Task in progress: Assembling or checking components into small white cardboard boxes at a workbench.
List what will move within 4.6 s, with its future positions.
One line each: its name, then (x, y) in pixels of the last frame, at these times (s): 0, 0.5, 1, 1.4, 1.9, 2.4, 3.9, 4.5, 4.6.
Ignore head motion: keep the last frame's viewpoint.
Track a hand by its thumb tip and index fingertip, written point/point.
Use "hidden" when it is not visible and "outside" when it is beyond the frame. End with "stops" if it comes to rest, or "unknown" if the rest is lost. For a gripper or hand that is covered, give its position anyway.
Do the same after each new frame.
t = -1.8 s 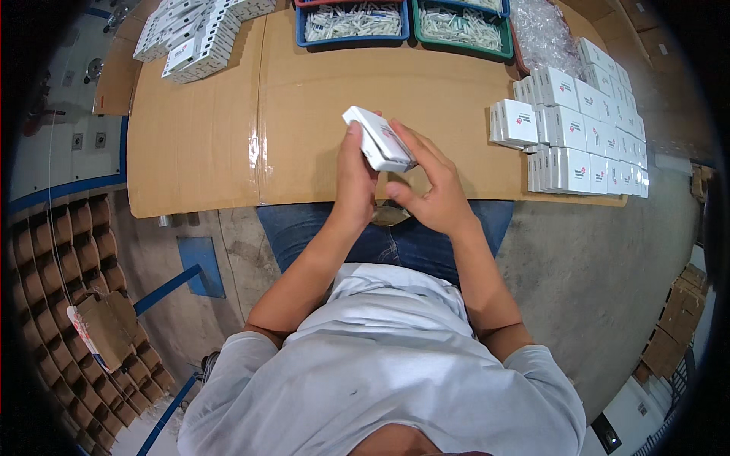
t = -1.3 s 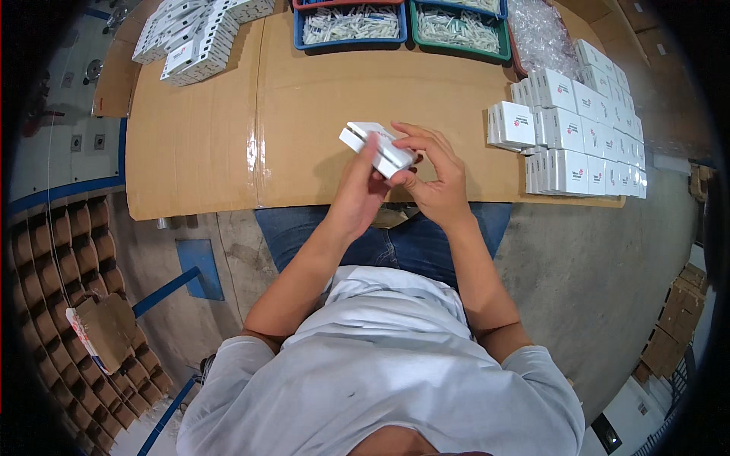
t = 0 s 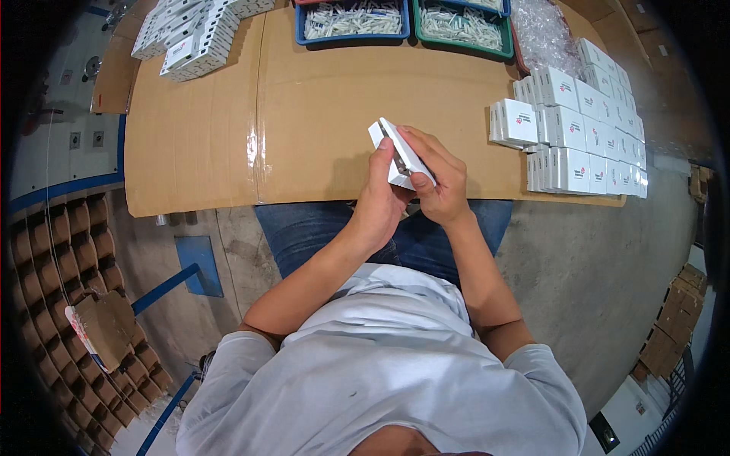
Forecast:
white plastic terminal box base: (391, 158) (392, 158) (384, 148) (383, 148) (378, 154) (380, 153) (398, 172) (377, 172) (379, 167)
white square box cover with logo: (406, 153) (407, 151) (387, 132) (387, 132) (392, 138) (401, 145) (395, 161) (383, 147) (385, 144)
left hand: (380, 138)/(416, 142) (380, 138)/(416, 140) (348, 119)/(396, 127) (342, 119)/(391, 127) (400, 154)/(362, 101) (421, 187)/(372, 109) (393, 187)/(401, 148) (359, 140)/(389, 143) (354, 135)/(389, 136)
right hand: (403, 175)/(404, 131) (416, 177)/(405, 130) (443, 146)/(420, 122) (429, 147)/(410, 134) (436, 141)/(419, 125) (399, 188)/(405, 119) (406, 180)/(432, 132) (394, 189)/(404, 133) (395, 185)/(405, 138)

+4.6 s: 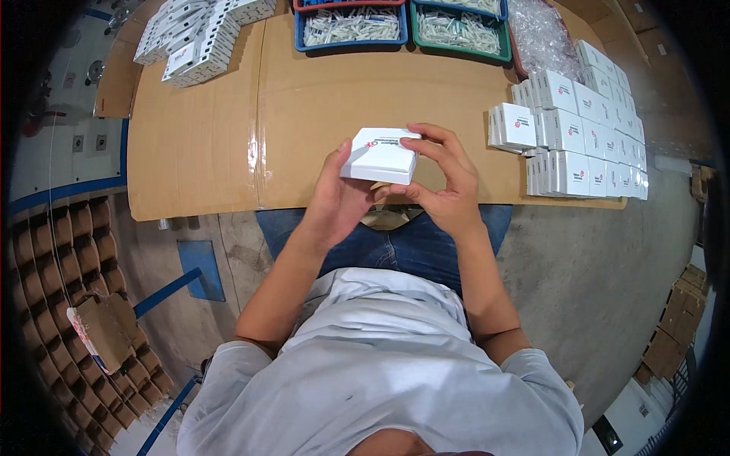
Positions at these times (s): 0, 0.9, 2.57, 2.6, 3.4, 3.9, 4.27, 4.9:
white plastic terminal box base: (376, 173) (382, 157) (362, 161) (360, 161) (378, 169) stops
white square box cover with logo: (382, 150) (406, 168) (384, 163) (383, 163) (389, 162) stops
left hand: (352, 142)/(387, 143) (383, 151)/(400, 143) (355, 138)/(392, 129) (351, 139)/(389, 128) (361, 140)/(382, 134) (367, 139)/(393, 139) (365, 139)/(392, 145) (377, 144)/(382, 139)
right hand: (392, 190)/(401, 144) (400, 188)/(392, 140) (377, 209)/(388, 132) (375, 210)/(387, 132) (387, 198)/(386, 137) (400, 186)/(385, 137) (403, 183)/(384, 136) (406, 181)/(393, 134)

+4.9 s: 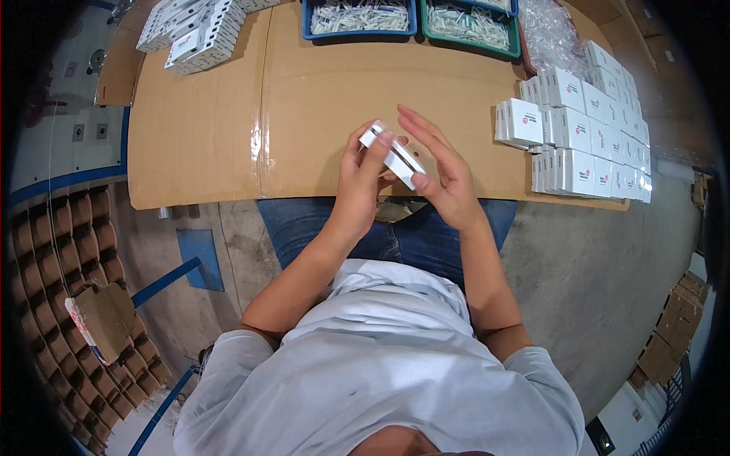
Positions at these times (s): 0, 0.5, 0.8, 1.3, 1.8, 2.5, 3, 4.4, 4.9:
white plastic terminal box base: (390, 158) (389, 151) (387, 149) (388, 149) (399, 156) (386, 187) (380, 196) (369, 156) (374, 153)
white square box cover with logo: (401, 150) (400, 141) (401, 139) (401, 139) (410, 158) (395, 176) (389, 184) (380, 153) (391, 151)
left hand: (385, 134)/(389, 129) (401, 142)/(398, 130) (402, 148)/(396, 132) (408, 152)/(390, 123) (418, 191)/(393, 116) (407, 210)/(376, 142) (409, 216)/(367, 152) (399, 192)/(360, 122) (361, 124)/(404, 137)
right hand: (414, 171)/(402, 124) (418, 172)/(407, 126) (421, 160)/(405, 126) (429, 158)/(404, 130) (394, 166)/(398, 118) (393, 179)/(375, 143) (394, 182)/(363, 169) (403, 162)/(385, 133) (383, 195)/(387, 129)

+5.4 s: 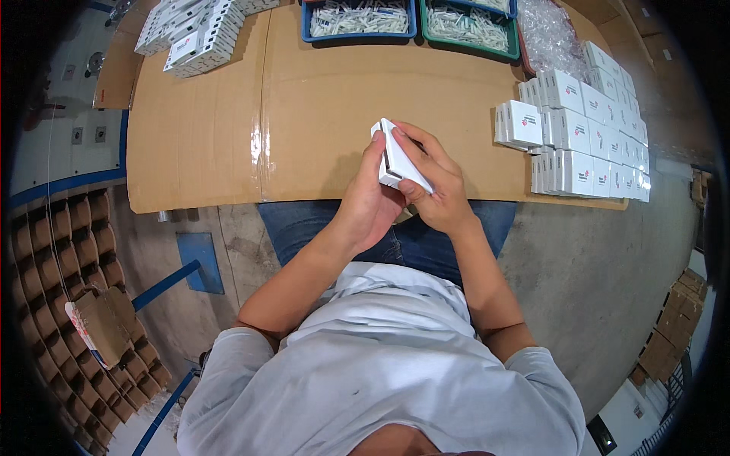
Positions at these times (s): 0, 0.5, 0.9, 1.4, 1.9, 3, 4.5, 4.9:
white plastic terminal box base: (384, 162) (386, 167) (391, 150) (394, 172) (381, 171) (364, 129) (361, 114) (361, 114)
white square box cover with logo: (401, 158) (404, 159) (399, 148) (412, 170) (400, 173) (429, 125) (440, 117) (440, 117)
left hand: (374, 134)/(411, 137) (374, 138)/(412, 141) (404, 174)/(365, 112) (363, 146)/(395, 142) (371, 152)/(415, 154) (365, 128)/(339, 112) (369, 148)/(329, 109) (365, 150)/(324, 111)
right hand: (393, 183)/(396, 135) (397, 179)/(395, 138) (409, 187)/(411, 121) (381, 226)/(402, 130) (375, 224)/(386, 144) (435, 146)/(444, 118) (555, 53)/(556, 50) (546, 42)/(558, 45)

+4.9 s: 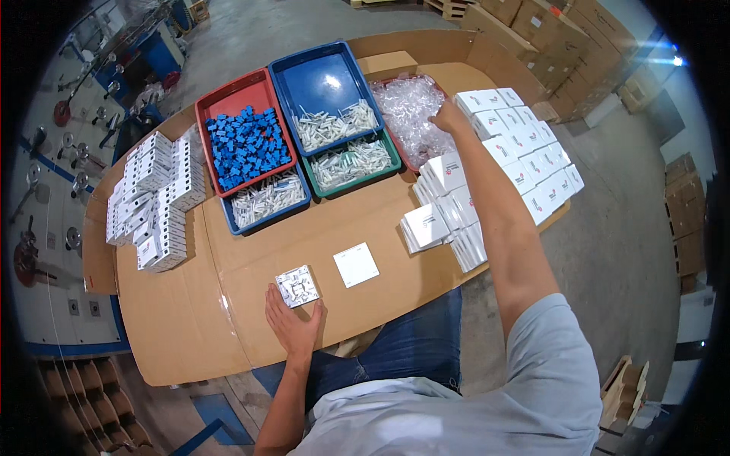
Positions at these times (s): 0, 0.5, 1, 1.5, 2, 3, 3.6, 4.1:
small clear plastic bag: hidden (446, 112) (378, 250) (321, 296) (310, 295) stops
left hand: (315, 305)/(272, 287) (322, 303)/(276, 284) (323, 295)/(326, 280) (300, 293)/(312, 281) (289, 293)/(304, 281) (308, 298)/(315, 289) (310, 303)/(314, 301) (315, 305)/(315, 301)
right hand: (428, 120)/(440, 114) (443, 115)/(446, 115) (382, 243)/(379, 241) (338, 292)/(334, 290) (322, 304)/(321, 306) (329, 294)/(327, 285) (332, 302)/(328, 296) (326, 315)/(321, 302)

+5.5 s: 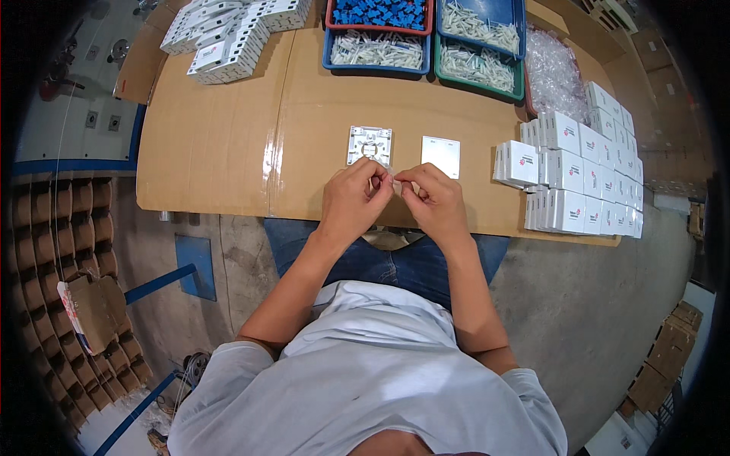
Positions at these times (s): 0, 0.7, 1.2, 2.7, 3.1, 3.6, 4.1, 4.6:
small clear plastic bag: (392, 181) (385, 187) (382, 189) (390, 191) (388, 191) (387, 205) (396, 198) (402, 211)
left hand: (389, 181)/(382, 180) (386, 199)/(388, 169) (388, 198)/(394, 185) (395, 206)/(397, 183) (397, 206)/(396, 183) (399, 225)/(394, 184) (406, 220)/(404, 181) (409, 221)/(409, 195)
right hand: (405, 187)/(401, 178) (403, 202)/(395, 189) (402, 200)/(397, 190) (405, 203)/(395, 188) (415, 203)/(403, 189) (432, 208)/(422, 201) (444, 196)/(436, 188) (493, 53)/(496, 53)

